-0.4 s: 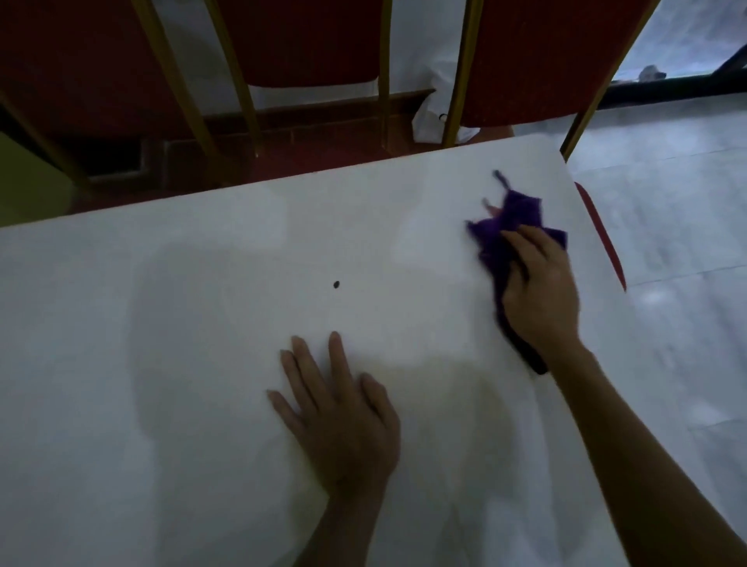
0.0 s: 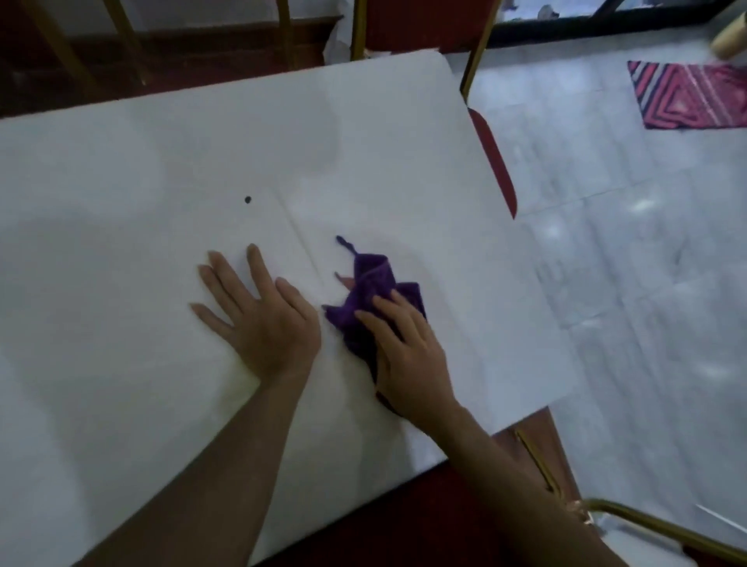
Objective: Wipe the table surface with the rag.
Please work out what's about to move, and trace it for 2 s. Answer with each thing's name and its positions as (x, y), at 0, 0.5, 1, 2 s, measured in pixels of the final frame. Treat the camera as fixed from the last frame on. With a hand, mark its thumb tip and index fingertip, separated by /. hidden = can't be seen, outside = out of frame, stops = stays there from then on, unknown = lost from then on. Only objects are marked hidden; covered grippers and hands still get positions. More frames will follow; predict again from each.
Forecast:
purple rag: (376, 310) (405, 264) (179, 298) (193, 393)
left hand: (276, 285)/(247, 254) (191, 387)/(140, 359) (98, 476)/(44, 458) outside
right hand: (374, 339)/(368, 311) (390, 271)/(398, 244) (176, 333)/(160, 311) (180, 423)/(177, 379)

